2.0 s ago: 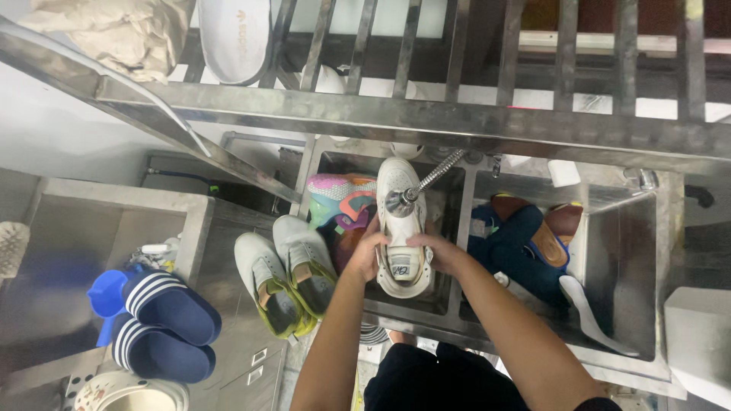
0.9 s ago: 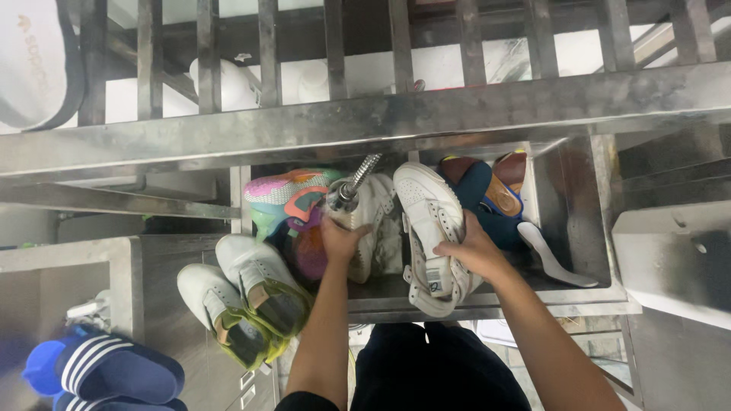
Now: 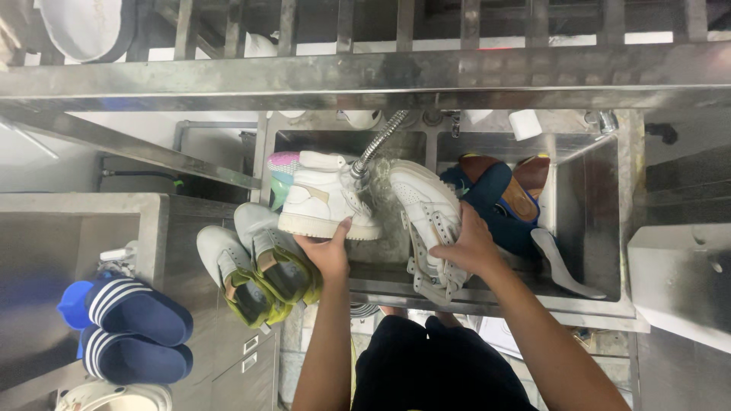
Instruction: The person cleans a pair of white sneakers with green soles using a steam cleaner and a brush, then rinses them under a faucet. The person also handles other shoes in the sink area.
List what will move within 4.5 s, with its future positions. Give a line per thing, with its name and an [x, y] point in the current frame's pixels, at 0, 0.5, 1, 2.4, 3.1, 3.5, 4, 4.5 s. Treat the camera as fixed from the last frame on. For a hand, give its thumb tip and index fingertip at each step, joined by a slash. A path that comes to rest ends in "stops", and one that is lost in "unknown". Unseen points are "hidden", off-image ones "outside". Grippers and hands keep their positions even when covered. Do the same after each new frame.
white high-top sneaker: [432, 232] [465, 225] [519, 227] [572, 188] [559, 192] [510, 208] [512, 205] [517, 206]
white high-top sneaker: [328, 203] [342, 203] [379, 204] [421, 223] [416, 208] [442, 226] [418, 226] [428, 232]
left hand: [347, 222]/[305, 213] [337, 211]/[323, 206] [358, 196]/[366, 189] [393, 209]/[438, 210] [419, 220]/[438, 218] [407, 216]/[444, 226] [397, 227]/[422, 234] [393, 213]/[428, 227]
right hand: [434, 252]/[458, 202] [465, 246]/[495, 206] [515, 249]/[554, 213] [550, 221]/[613, 192] [557, 212]/[579, 194] [517, 217]/[520, 199] [528, 204]/[540, 187] [466, 258]/[470, 219]

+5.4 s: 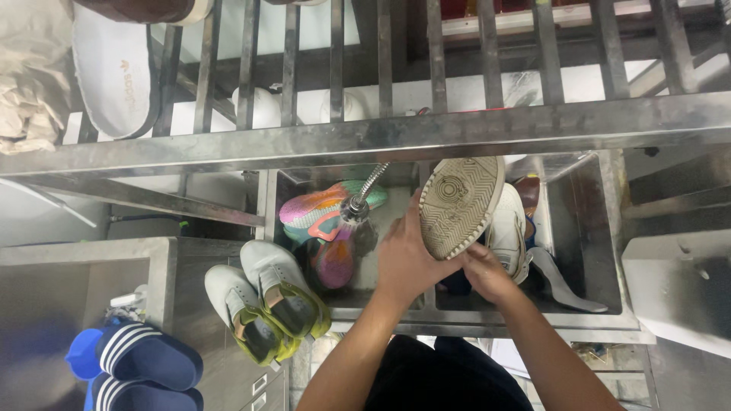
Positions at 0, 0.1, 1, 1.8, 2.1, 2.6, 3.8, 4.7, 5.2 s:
white high-top sneaker: [460, 208] [463, 205] [473, 224] [467, 225] [449, 224] stops
multicolored sneaker: [328, 210] [328, 210] [339, 199] [370, 212] [375, 229] [358, 231] [360, 242] [364, 261] [402, 265]
left hand: [466, 255]/[416, 189] [466, 256]/[419, 186] [345, 222]/[310, 206] [372, 230]/[333, 215] [363, 234]/[360, 228] [344, 257]/[374, 250] [312, 223]/[310, 215] [311, 234]/[306, 231] [303, 265]/[299, 255]
right hand: [459, 256]/[450, 242] [462, 262]/[455, 244] [464, 259]/[471, 248] [451, 257]/[456, 247] [441, 246]/[445, 247] [379, 240]/[373, 236] [405, 247]/[395, 224] [434, 237]/[414, 240] [467, 242]/[450, 242]

